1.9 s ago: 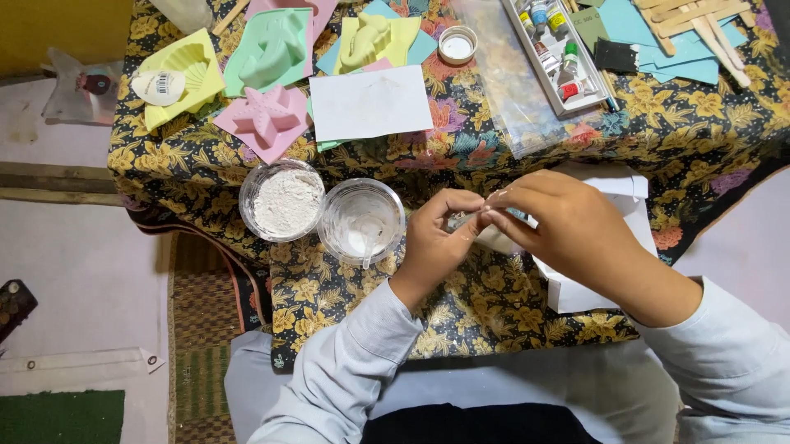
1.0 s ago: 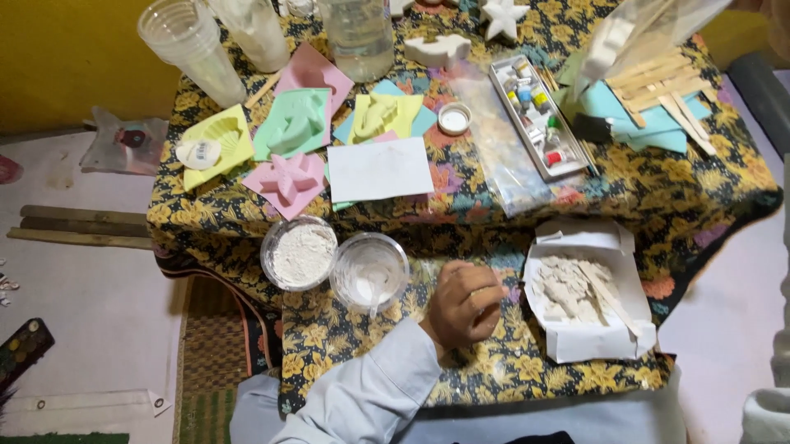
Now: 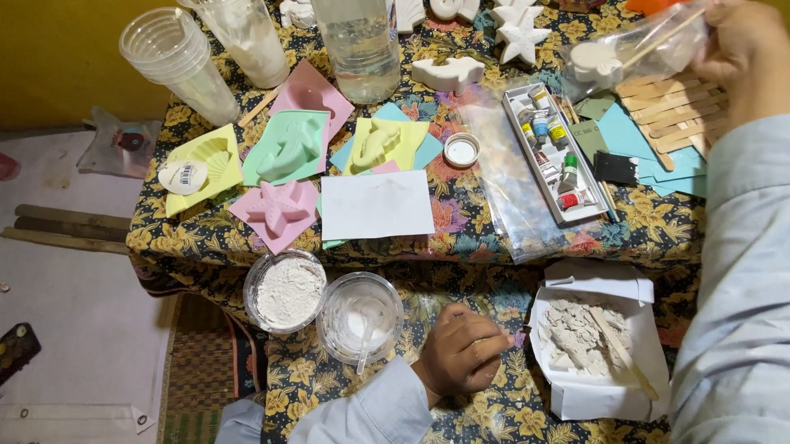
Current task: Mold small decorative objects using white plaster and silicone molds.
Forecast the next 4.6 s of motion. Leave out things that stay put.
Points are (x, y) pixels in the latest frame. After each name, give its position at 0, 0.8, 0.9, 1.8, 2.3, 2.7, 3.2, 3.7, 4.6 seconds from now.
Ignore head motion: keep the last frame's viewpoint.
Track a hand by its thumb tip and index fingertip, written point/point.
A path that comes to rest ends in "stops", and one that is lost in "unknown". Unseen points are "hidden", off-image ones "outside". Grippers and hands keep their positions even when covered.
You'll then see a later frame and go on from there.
clear bag with plaster figure and wooden stick: (632, 52) (621, 58) (620, 61) (594, 58) (629, 68) stops
white plaster dolphin: (447, 73) (447, 73) (447, 73) (447, 73) (447, 73) (447, 73) (438, 71) (478, 77) (517, 334)
left hand: (493, 344)/(510, 340) (496, 347)/(511, 343) (496, 348)/(510, 343) (501, 347)/(517, 341) (491, 344)/(508, 337) (487, 339)/(506, 328) (492, 340)/(509, 330) (501, 334)/(515, 324) (486, 303)/(534, 295)
right hand: (709, 7)/(698, 1) (683, 28)/(696, 39) (680, 34)/(697, 43) (600, 34)/(601, 25) (524, 192)/(522, 168) (465, 105)/(465, 69) (441, 77)/(440, 58) (494, 89)/(484, 101) (524, 346)/(522, 314)

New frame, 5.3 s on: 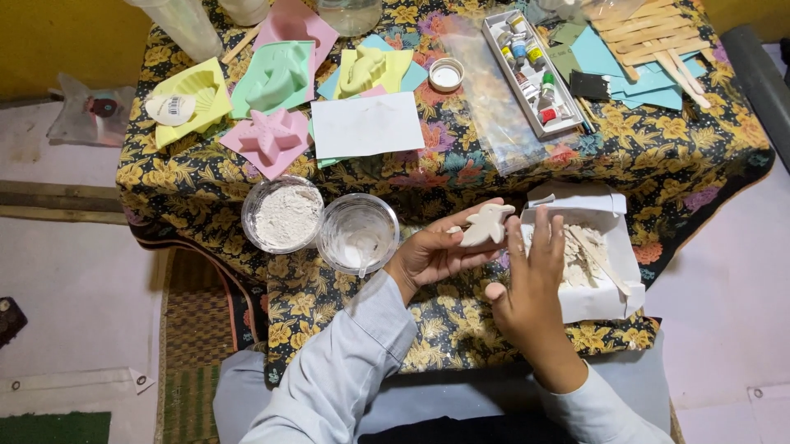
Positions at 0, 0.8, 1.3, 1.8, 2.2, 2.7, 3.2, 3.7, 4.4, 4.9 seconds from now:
white plaster dolphin: (484, 227) (490, 236) (493, 229) (487, 225) (483, 221) (491, 244) (483, 250) (475, 250) (474, 241) (461, 248)
clear plastic bag: (496, 106) (496, 106) (496, 106) (487, 94) (510, 69) (499, 74) (468, 127) (459, 124) (463, 120) (577, 173)
stack of clear plastic bags: (500, 110) (500, 110) (500, 110) (487, 99) (504, 88) (499, 87) (468, 130) (459, 126) (459, 126) (455, 96)
left hand: (464, 233)/(498, 204) (474, 248)/(505, 209) (483, 243)/(494, 216) (478, 236)/(487, 214) (479, 236)/(484, 212) (485, 247)/(496, 227) (487, 262)/(484, 229) (465, 262)/(471, 234) (464, 243)/(469, 223) (482, 143)/(475, 104)
right hand: (494, 290)/(516, 214) (510, 266)/(529, 203) (540, 195)/(545, 166) (495, 113)/(500, 112) (532, 52)/(528, 68) (534, 68)/(525, 69) (494, 122)/(490, 112) (495, 117)/(513, 73) (502, 138)/(496, 135) (671, 101)/(646, 125)

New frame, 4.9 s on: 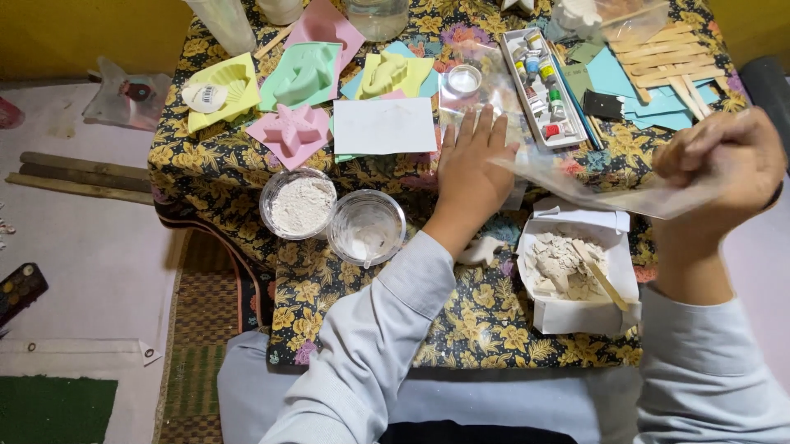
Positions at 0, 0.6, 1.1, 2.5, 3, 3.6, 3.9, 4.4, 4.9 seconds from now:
clear plastic bag: (605, 191) (560, 227) (554, 230) (554, 254) (532, 269) (495, 295) (480, 304) (463, 320) (473, 336)
stack of clear plastic bags: (484, 105) (488, 100) (495, 95) (495, 144) stops
box of paint tubes: (543, 89) (541, 83) (539, 92) (530, 114) stops
left hand: (507, 154)/(503, 115) (507, 150)/(504, 110) (519, 116)/(507, 88) (494, 246)/(488, 238) (506, 269)/(508, 227) (505, 281)/(502, 227) (500, 277)/(495, 222) (490, 273)/(503, 239) (491, 285)/(494, 279)
right hand: (712, 126)/(682, 148) (537, 122)/(577, 84) (545, 120)/(588, 86) (618, 251)/(664, 229) (555, 256)/(564, 261) (536, 272)/(559, 249) (527, 271)/(532, 260) (519, 259)/(508, 281) (510, 275)/(515, 288)

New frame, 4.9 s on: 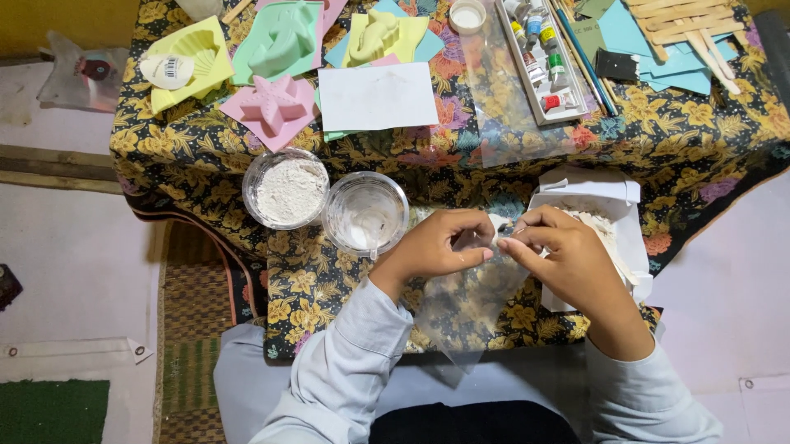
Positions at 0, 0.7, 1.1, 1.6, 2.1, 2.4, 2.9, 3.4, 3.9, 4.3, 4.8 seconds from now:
white plaster dolphin: (496, 227) (496, 227) (515, 218) (532, 209) (565, 216) (568, 209) (509, 234) (498, 228) (500, 227) (499, 236) (489, 233)
clear plastic bag: (472, 302) (477, 296) (478, 299) (466, 295) (462, 295) (463, 294) (464, 292) (465, 293) (468, 292) (471, 284) (467, 283)
left hand: (489, 250)/(492, 244) (480, 241)/(458, 243) (474, 229)/(455, 255) (479, 236)/(459, 249) (484, 233)/(471, 246) (483, 238)/(481, 242) (487, 241)/(476, 242) (471, 240)/(469, 237) (477, 223)/(485, 222) (488, 215)/(487, 188) (492, 214)/(483, 185)
right hand: (507, 239)/(513, 253) (532, 188)/(520, 163) (480, 244)/(472, 222) (532, 211)/(528, 198) (588, 196)/(550, 194) (581, 216)/(577, 182) (517, 249)/(527, 217) (508, 233)/(511, 210) (511, 234)/(509, 208) (506, 242)/(501, 211) (499, 236)/(497, 206)

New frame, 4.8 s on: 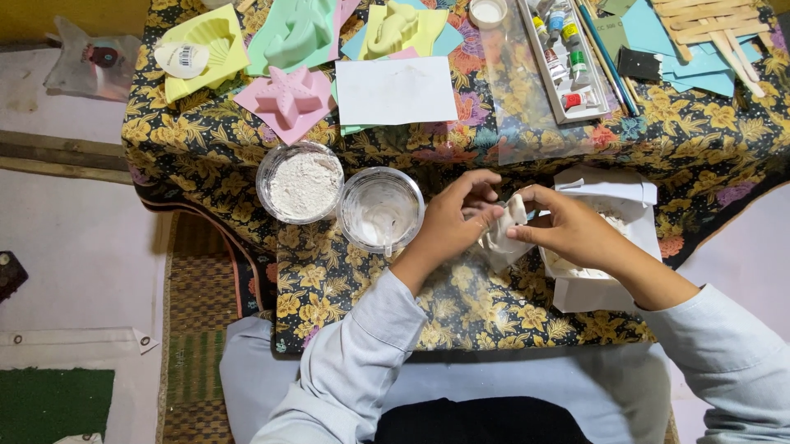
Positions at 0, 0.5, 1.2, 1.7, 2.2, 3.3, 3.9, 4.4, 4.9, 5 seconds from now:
white plaster dolphin: (507, 228) (514, 217) (511, 212) (514, 211) (505, 208) (515, 248) (607, 222) (597, 220) (590, 217) (590, 213)
clear plastic bag: (476, 279) (489, 272) (502, 266) (511, 279) (513, 255) (492, 259) (583, 219) (580, 217) (576, 211) (574, 209)
left hand: (504, 210)/(495, 181) (517, 251)/(511, 209) (510, 238)/(508, 206) (507, 217)/(509, 196) (502, 204)/(500, 186) (491, 194)/(515, 188) (496, 203)/(531, 202) (482, 194)/(519, 177) (480, 193)/(514, 172) (477, 193)/(511, 171)
right hand: (509, 232)/(508, 202) (515, 228)/(516, 184) (537, 228)/(537, 220) (546, 196)/(546, 200) (532, 215)/(551, 182) (507, 249)/(504, 228) (638, 219)/(635, 201) (654, 205)/(627, 198) (656, 181)/(635, 192) (653, 175)/(627, 190)

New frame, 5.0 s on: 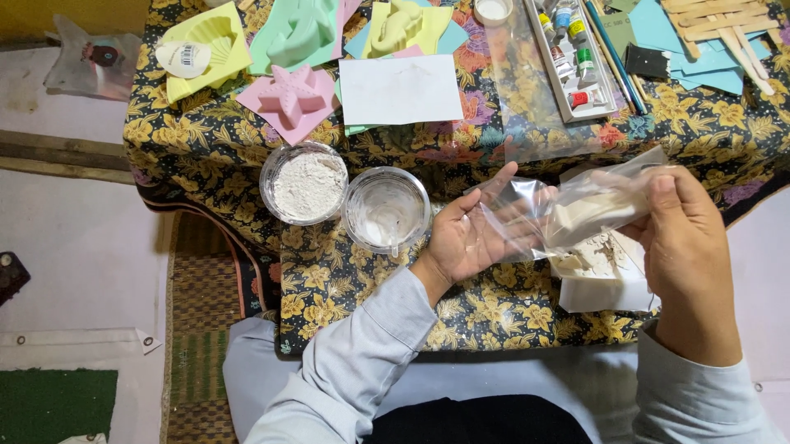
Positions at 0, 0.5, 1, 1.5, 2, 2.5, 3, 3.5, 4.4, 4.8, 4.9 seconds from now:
white plaster dolphin: (595, 212) (578, 207) (562, 209) (538, 212) (558, 244) (545, 248) (539, 237) (497, 252) (526, 216) (521, 227) (524, 226)
clear plastic bag: (578, 207) (565, 202) (558, 197) (582, 196) (604, 227) (593, 224) (575, 210) (545, 213) (600, 208) (599, 218) (605, 212)
left hand: (479, 191)/(513, 169) (476, 189)/(503, 160) (475, 191)/(524, 169) (503, 219)/(543, 190) (529, 241)/(556, 228) (528, 247)/(552, 222) (522, 225)/(534, 219) (509, 210)/(514, 207) (498, 200)/(506, 207) (490, 202)/(497, 211) (492, 203)/(497, 210)
right hand: (660, 173)/(632, 188) (629, 184)/(610, 153) (632, 153)/(633, 154) (683, 149)/(683, 150) (691, 154)/(686, 148) (663, 156)/(660, 156) (643, 188)/(644, 161) (481, 270)/(501, 217) (537, 214)/(545, 185) (608, 205)/(576, 202) (619, 204)/(587, 205)

